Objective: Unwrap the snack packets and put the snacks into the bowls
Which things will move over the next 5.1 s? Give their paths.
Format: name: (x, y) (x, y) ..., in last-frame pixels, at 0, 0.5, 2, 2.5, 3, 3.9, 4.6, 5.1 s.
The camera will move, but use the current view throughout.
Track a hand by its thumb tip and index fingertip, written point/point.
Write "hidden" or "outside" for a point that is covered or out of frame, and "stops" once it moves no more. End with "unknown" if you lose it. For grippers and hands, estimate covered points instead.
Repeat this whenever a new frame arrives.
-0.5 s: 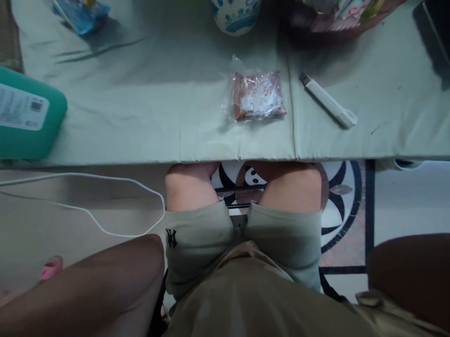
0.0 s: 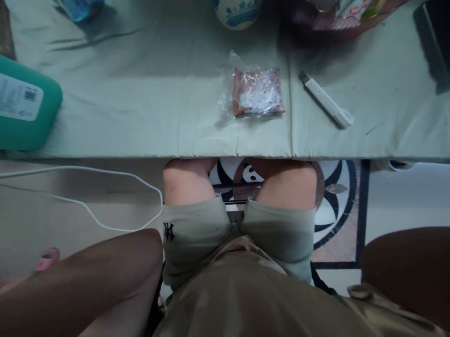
white utility knife: (326, 99) (326, 99) (326, 99) (326, 99) (308, 61) (309, 91) stops
brown snack packet: (257, 93) (257, 93) (262, 86) (252, 59) (241, 56) (243, 89) (253, 97) (246, 82)
clear plastic wrap: (253, 92) (253, 92) (259, 88) (253, 61) (242, 58) (239, 91) (255, 98) (245, 83)

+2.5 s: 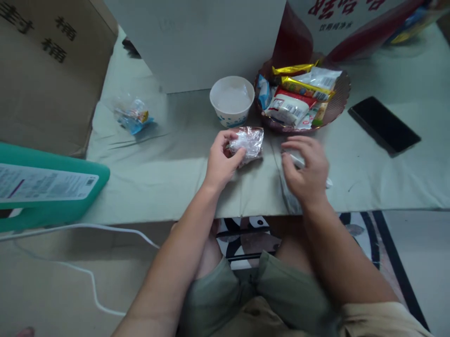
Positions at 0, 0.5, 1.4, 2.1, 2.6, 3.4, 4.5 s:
white utility knife: (299, 161) (283, 152) (292, 157) stops
brown snack packet: (245, 143) (237, 141) (242, 163) (250, 168) (244, 161) (242, 176) (344, 93)
clear plastic wrap: (246, 143) (238, 141) (238, 163) (251, 167) (243, 159) (241, 194) (257, 187)
left hand: (243, 150)/(236, 139) (238, 152)/(229, 136) (237, 149)/(228, 147) (221, 148)/(215, 145) (224, 165)/(224, 163) (228, 159)/(227, 162) (229, 147)/(228, 152)
right hand: (284, 156)/(278, 147) (284, 157)/(276, 164) (300, 154)/(297, 148) (292, 164)/(289, 165) (268, 169)/(262, 150) (252, 180)/(240, 165) (326, 108)/(363, 83)

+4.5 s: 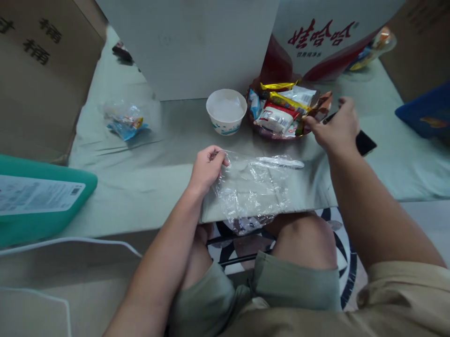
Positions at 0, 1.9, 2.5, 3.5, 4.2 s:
clear plastic wrap: (252, 190) (254, 186) (255, 190) (233, 179) (245, 165)
black smartphone: (364, 142) hidden (333, 136) (342, 141) (342, 141)
left hand: (225, 153)/(226, 158) (214, 149)/(214, 151) (216, 151)/(215, 153) (211, 156)/(194, 153) (209, 150)/(193, 151)

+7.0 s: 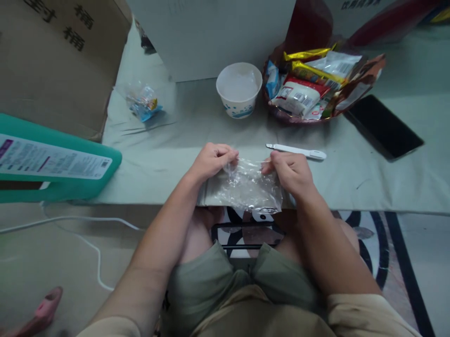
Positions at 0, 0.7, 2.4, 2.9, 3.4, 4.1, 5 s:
clear plastic wrap: (250, 185) (252, 163) (244, 80) (247, 83) (244, 79) (240, 80) (240, 80)
blue and yellow snack packets: (146, 108) (146, 108) (146, 108) (146, 108) (146, 108) (146, 108) (200, 136)
clear plastic wrap: (141, 99) (141, 99) (141, 99) (141, 99) (141, 99) (141, 99) (195, 133)
left hand: (242, 151)/(236, 165) (241, 157)/(240, 154) (235, 93)/(234, 86) (238, 94)/(241, 90) (234, 83)/(237, 80) (141, 129)/(140, 146) (157, 129)/(158, 135)
right hand: (268, 154)/(262, 173) (264, 158)/(264, 154) unknown

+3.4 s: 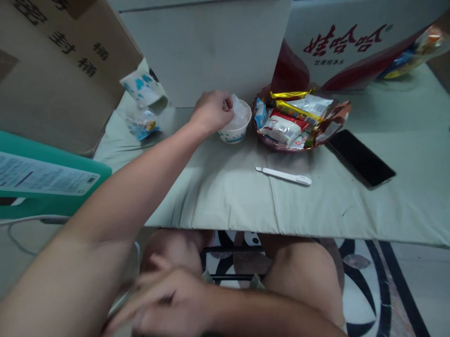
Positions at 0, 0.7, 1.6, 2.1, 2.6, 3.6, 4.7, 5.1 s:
white utility knife: (284, 175) (284, 175) (284, 175) (284, 175) (284, 175) (272, 161) (269, 168) (287, 171)
blue and yellow snack packets: (143, 127) (143, 127) (193, 158) (227, 175) (236, 174) (217, 158) (223, 164) (223, 166)
clear plastic wrap: (140, 122) (140, 122) (187, 156) (232, 176) (242, 172) (221, 153) (227, 157) (228, 158)
left hand: (229, 114)/(231, 112) (136, 151)/(132, 167) (152, 151)/(153, 156) (229, 157)/(228, 152) unknown

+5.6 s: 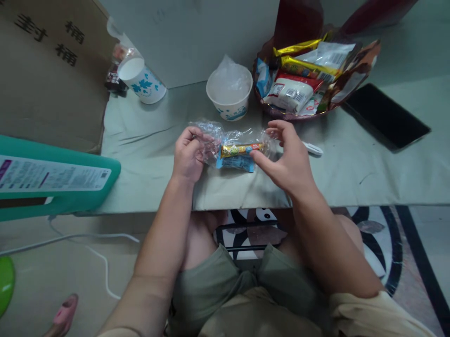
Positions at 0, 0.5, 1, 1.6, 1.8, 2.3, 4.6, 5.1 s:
blue and yellow snack packets: (238, 156) (235, 156) (236, 159) (229, 157) (229, 157) (231, 152) outside (265, 40)
clear plastic wrap: (232, 145) (229, 148) (223, 159) (218, 186) (221, 183) (214, 174) (223, 163) (223, 162)
left hand: (205, 137)/(198, 138) (166, 130)/(163, 140) (194, 144)/(190, 145) (198, 175)/(189, 179) (187, 143)/(187, 156) (191, 143)/(188, 155) (182, 132)/(181, 142) (186, 127)/(185, 136)
right hand: (257, 150)/(262, 130) (293, 142)/(287, 144) (272, 200)/(275, 206) (257, 164)/(248, 158) (243, 160)/(234, 147) (236, 168)/(231, 128) (312, 30)/outside (289, 71)/(305, 41)

